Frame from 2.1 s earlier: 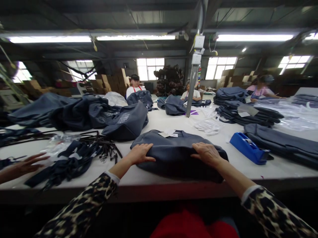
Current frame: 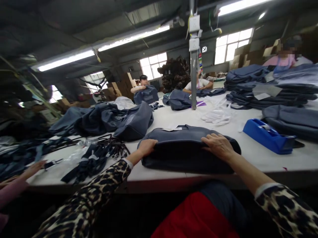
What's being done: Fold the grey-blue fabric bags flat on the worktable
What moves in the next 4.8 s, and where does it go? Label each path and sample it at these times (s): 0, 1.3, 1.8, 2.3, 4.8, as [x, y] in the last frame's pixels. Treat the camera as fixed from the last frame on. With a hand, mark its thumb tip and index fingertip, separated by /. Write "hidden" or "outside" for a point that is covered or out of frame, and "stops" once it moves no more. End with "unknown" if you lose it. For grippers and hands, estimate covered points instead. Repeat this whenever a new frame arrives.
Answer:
grey-blue fabric bag with white tags: [184, 147] [180, 148] [177, 149] [180, 148] [179, 147]
left hand: [156, 149]/[156, 147] [175, 153]/[178, 155] [170, 168]/[181, 164] [164, 165]/[178, 159] [143, 165]/[143, 163]
right hand: [204, 147]/[204, 143] [196, 173]/[187, 162] [211, 172]/[202, 164] [215, 150]/[215, 153] [189, 172]/[181, 154]

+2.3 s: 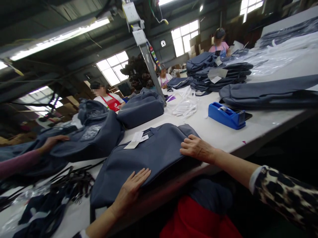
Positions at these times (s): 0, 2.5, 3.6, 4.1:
grey-blue fabric bag with white tags: [148, 160] [145, 161] [121, 169] [130, 167]
left hand: [136, 187]/[151, 173] [103, 206]/[109, 197] [101, 201]/[118, 188] [96, 194]/[112, 187]
right hand: [183, 149]/[184, 152] [164, 184]/[150, 168] [104, 188]/[110, 183] [131, 207]/[116, 208]

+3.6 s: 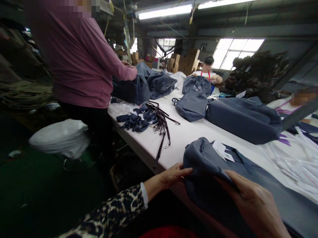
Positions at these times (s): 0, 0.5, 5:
grey-blue fabric bag with white tags: [241, 180] [246, 188] [265, 199]
left hand: [192, 170]/[197, 170] [188, 157]/[193, 163] [193, 164]/[187, 156]
right hand: [223, 180]/[217, 174] [211, 210]/[203, 195] [248, 232]/outside

